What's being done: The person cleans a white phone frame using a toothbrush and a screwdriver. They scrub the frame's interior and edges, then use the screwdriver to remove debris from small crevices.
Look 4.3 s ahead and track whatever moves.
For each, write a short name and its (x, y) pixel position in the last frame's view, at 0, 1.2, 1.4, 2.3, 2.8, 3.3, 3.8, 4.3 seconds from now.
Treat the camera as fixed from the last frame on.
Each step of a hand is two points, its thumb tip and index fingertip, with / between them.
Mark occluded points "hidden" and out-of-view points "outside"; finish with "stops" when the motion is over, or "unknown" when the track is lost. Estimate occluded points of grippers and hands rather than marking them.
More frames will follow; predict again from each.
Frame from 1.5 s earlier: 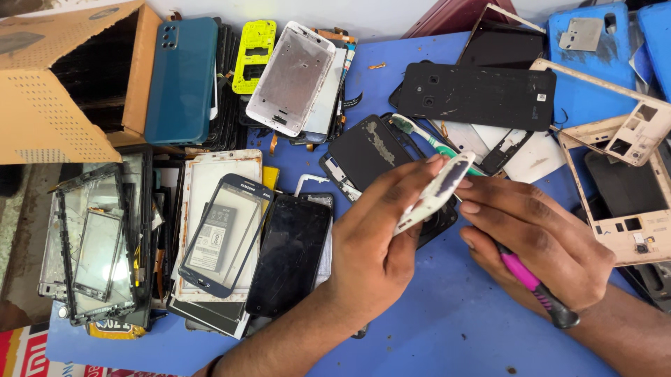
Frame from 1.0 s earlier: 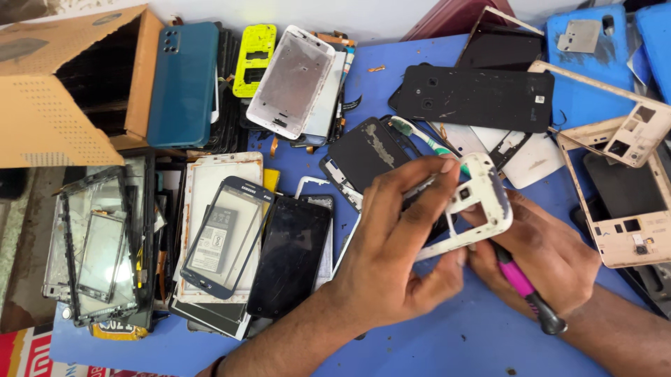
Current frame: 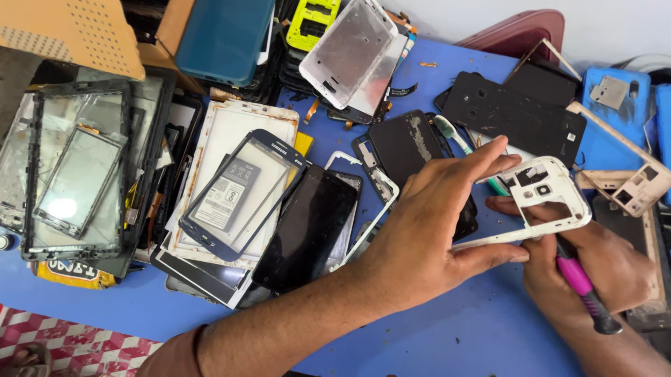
white phone frame: (503, 204) (503, 245) (499, 250) (493, 246) (491, 242) (481, 211) stops
pink and black screwdriver: (568, 268) (614, 220) (611, 217) (570, 201) (561, 193) (643, 245) (625, 250) (609, 243)
left hand: (522, 267)/(494, 144) (491, 238)/(501, 227) (483, 242)/(495, 233) (461, 233)/(485, 225) (460, 229)/(483, 221) (455, 199)/(477, 194) (459, 200)/(482, 193) (454, 204)/(482, 192)
right hand: (533, 207)/(523, 196) (571, 206)/(579, 182) (584, 203)/(555, 177) (547, 182)/(497, 190) (561, 174)/(494, 192) (653, 260)/(590, 208) (600, 253)/(573, 224) (578, 228)/(562, 219)

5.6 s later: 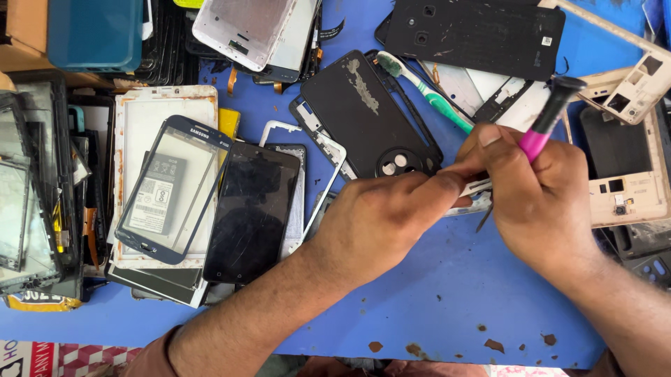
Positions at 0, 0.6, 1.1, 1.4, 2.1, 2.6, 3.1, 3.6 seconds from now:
white phone frame: (461, 199) (444, 119) (430, 112) (446, 127) (442, 164) (458, 155) (454, 149) (452, 136)
pink and black screwdriver: (532, 147) (559, 182) (546, 181) (556, 175) (524, 258) (484, 251) (477, 250) (471, 254)
left hand: (459, 207)/(449, 187) (427, 131)/(434, 133) (432, 160)/(436, 109) (455, 162)/(461, 113) (378, 119)/(465, 95) (392, 134)/(469, 99) (392, 136)/(458, 90) (383, 133)/(456, 89)
right hand: (497, 134)/(460, 173) (529, 173)/(528, 122) (475, 145)/(518, 127) (479, 136)/(514, 121) (462, 205)/(467, 172) (439, 201)/(446, 182) (437, 194)/(437, 176) (431, 191)/(426, 173)

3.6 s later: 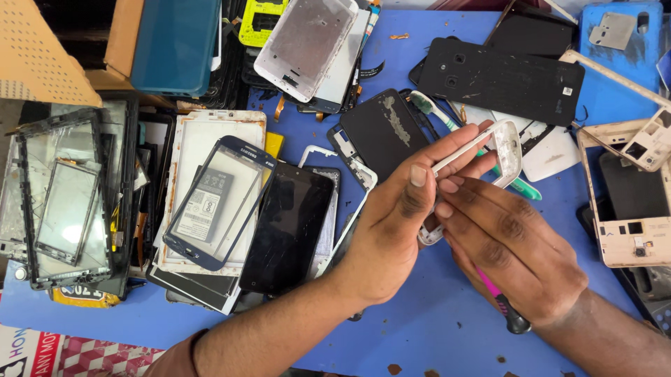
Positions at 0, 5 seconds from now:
pink and black screwdriver: (485, 278) (436, 202)
right hand: (447, 220)/(445, 203) (427, 211)/(435, 197)

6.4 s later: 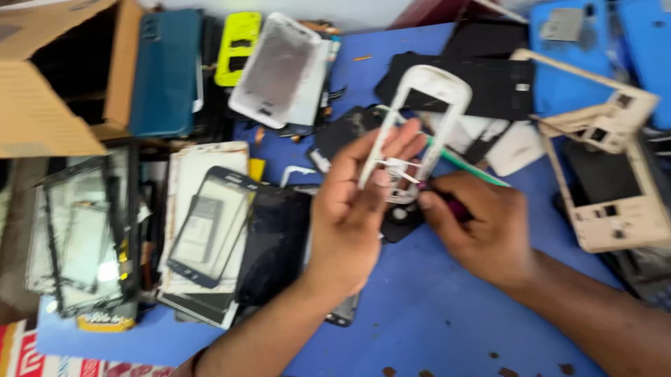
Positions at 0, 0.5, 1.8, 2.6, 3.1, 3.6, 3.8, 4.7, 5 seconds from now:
white phone frame: (417, 136) (418, 144) (400, 135) (403, 134) (401, 135) (415, 142) (416, 143) (427, 149) (426, 148)
pink and black screwdriver: (456, 207) (455, 212) (446, 214) (444, 213) (445, 215) (448, 213) (448, 212) (439, 211) (439, 209)
left hand: (385, 175)/(391, 133) (382, 178)/(392, 141) (387, 176)/(385, 161) (387, 179)/(385, 165) (390, 180)/(386, 165) (356, 172)/(388, 164) (358, 169)/(387, 164) (363, 176)/(390, 175) (363, 172)/(391, 174)
right hand: (424, 196)/(434, 192) (423, 200)/(433, 191) (414, 197)/(424, 191) (415, 198)/(423, 193) (413, 199)/(422, 193) (413, 198)/(426, 194) (412, 199)/(425, 197) (416, 201)/(423, 218) (416, 200)/(425, 219)

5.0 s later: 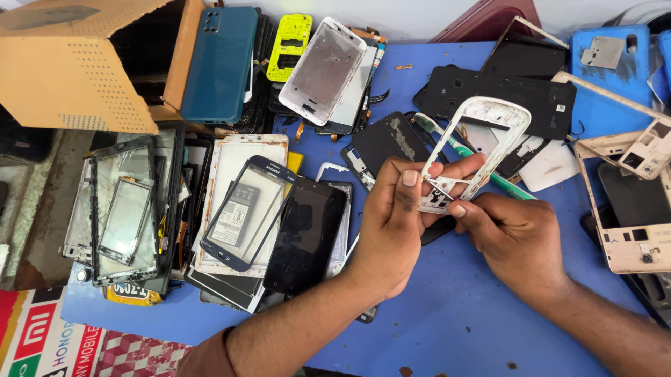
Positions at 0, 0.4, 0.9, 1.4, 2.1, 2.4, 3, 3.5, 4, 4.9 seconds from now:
white phone frame: (472, 155) (464, 153) (452, 150) (464, 147) (464, 147) (463, 148) (453, 146) (450, 145) (448, 146) (471, 158)
pink and black screwdriver: (477, 218) (476, 214) (474, 196) (474, 214) (480, 218) (481, 218) (484, 224) (483, 224) (483, 226) (475, 216)
left hand: (408, 172)/(434, 178) (405, 169)/(429, 176) (403, 171)/(423, 177) (407, 169)/(433, 168) (407, 171)/(433, 168) (410, 173)/(434, 168) (409, 176)/(430, 171) (409, 177)/(428, 170) (407, 175)/(428, 171) (411, 176)/(447, 167)
right hand: (454, 207)/(461, 227) (454, 202)/(462, 225) (457, 195)/(460, 214) (452, 203)/(461, 214) (452, 207)/(457, 219) (451, 206)/(459, 219) (445, 209)/(462, 211) (444, 211)/(466, 206) (443, 212)/(465, 207) (454, 214)/(463, 223)

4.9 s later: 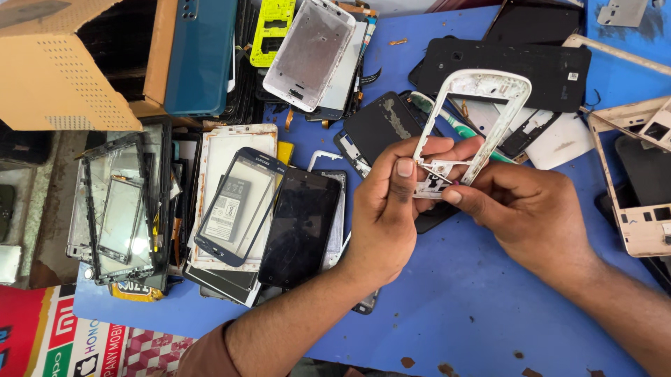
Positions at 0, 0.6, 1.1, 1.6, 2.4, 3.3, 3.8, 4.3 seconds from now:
left hand: (403, 159)/(444, 146) (405, 158)/(446, 142) (407, 161)/(448, 149) (413, 169)/(449, 145) (403, 167)/(442, 152) (404, 165)/(444, 135) (406, 168)/(447, 136) (411, 174)/(454, 156)

